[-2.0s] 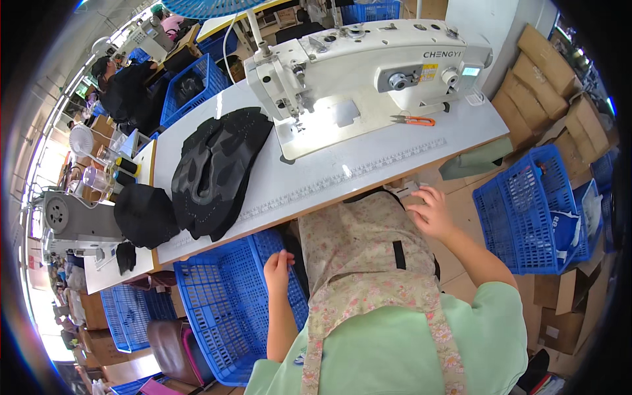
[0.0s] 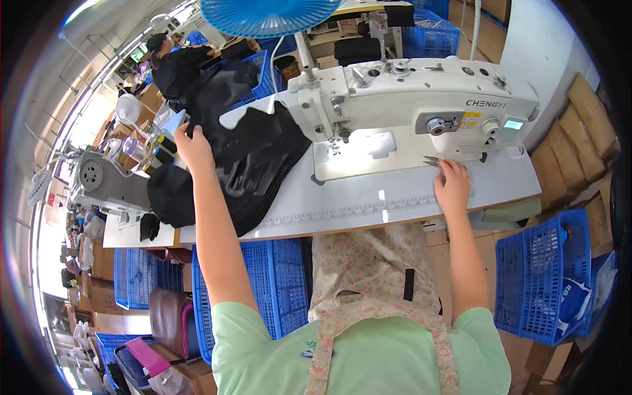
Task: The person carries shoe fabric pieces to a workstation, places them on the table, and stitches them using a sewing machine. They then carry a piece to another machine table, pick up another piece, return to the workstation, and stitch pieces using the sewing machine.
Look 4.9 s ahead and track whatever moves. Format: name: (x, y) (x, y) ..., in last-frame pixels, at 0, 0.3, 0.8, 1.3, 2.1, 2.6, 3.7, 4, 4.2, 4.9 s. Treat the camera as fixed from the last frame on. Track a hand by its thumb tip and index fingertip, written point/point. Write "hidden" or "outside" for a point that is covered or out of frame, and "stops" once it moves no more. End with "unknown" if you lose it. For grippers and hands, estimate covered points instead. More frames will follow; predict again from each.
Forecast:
black shoe upper fabric piece: (219, 104) (282, 138) hidden hidden (329, 160) stops
left hand: (196, 126)/(189, 124) (264, 120)/(265, 117) (311, 117)/(318, 114) (318, 133)/(317, 126) (324, 152)/(321, 146) (328, 168)/(318, 164) (329, 161)/(325, 153) stops
right hand: (440, 176)/(442, 163) (436, 177)/(438, 163) (368, 150)/(366, 141) (359, 147)/(366, 151) (358, 160)/(361, 159) (360, 169)/(354, 161) (356, 170)/(357, 162) stops

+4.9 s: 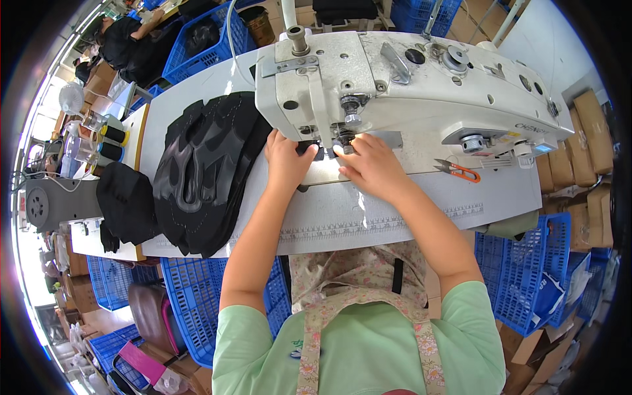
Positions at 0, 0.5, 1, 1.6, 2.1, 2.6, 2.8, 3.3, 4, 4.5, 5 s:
black shoe upper fabric piece: (314, 150) (308, 146) (302, 143) (303, 144) (309, 85) (316, 26) (312, 29) (333, 12) (304, 172) (313, 149) (318, 151)
left hand: (311, 150)/(306, 138) (312, 149)/(306, 137) (307, 141)/(303, 128) (308, 142)/(303, 129) (298, 128)/(301, 112) (260, 30)/(263, 22) (258, 27)/(263, 17) (269, 87)/(256, 68) (290, 180)/(309, 165) (308, 179)/(315, 163) (309, 180)/(316, 161)
right hand: (345, 171)/(347, 159) (343, 168)/(344, 156) (338, 166)/(344, 157) (342, 168)/(342, 150) (338, 166)/(349, 159) (369, 94)/(369, 87) (371, 89)/(370, 81) (363, 88)/(361, 80) (366, 167)/(349, 157) (352, 171)/(353, 168) (348, 173)/(345, 164)

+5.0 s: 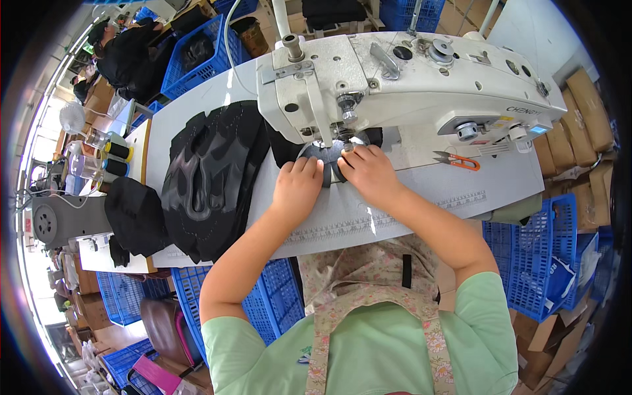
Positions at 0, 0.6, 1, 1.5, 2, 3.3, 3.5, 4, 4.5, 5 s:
black shoe upper fabric piece: (320, 153) (320, 150) (321, 151) (320, 151) (322, 151) (322, 149) (315, 145) (304, 34) (303, 36) (308, 35)
left hand: (313, 182)/(318, 163) (311, 174)/(316, 157) (313, 172)/(316, 157) (312, 173)/(317, 157) (311, 171)/(316, 155) (313, 161)/(314, 155) (313, 156)/(311, 152) (310, 149)/(306, 150) (306, 153)/(305, 154) (306, 149)/(306, 143)
right hand: (351, 172)/(347, 164) (351, 167)/(340, 154) (351, 169)/(340, 154) (351, 169)/(341, 155) (350, 168)/(339, 154) (349, 163)/(343, 154) (350, 162)/(343, 154) (348, 159)/(340, 148) stops

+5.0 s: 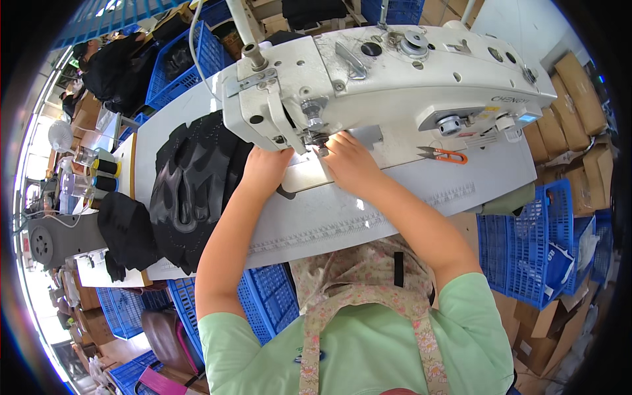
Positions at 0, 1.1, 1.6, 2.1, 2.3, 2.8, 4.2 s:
black shoe upper fabric piece: (196, 190) (196, 190) (187, 163) (236, 79) (238, 74) (294, 152) (297, 158)
left hand: (288, 155)/(288, 149) (143, 225)/(141, 226) (151, 183)/(143, 186) (256, 112)/(254, 110) (263, 107)/(269, 102) (282, 139)/(279, 128) (293, 154)/(285, 142)
right hand: (331, 160)/(320, 148) (339, 159)/(324, 145) (336, 160)/(319, 146) (330, 146)/(332, 147) (335, 128)/(336, 126) (334, 152)/(340, 150) (334, 165)/(329, 159)

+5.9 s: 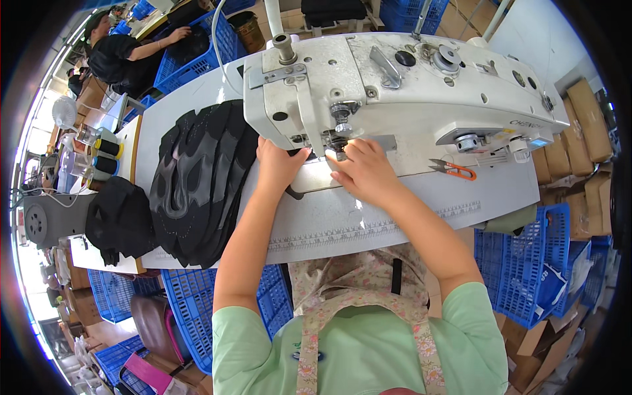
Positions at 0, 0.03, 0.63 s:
right hand: (335, 176)/(329, 158) (335, 175)/(329, 157) (330, 169)/(342, 166)

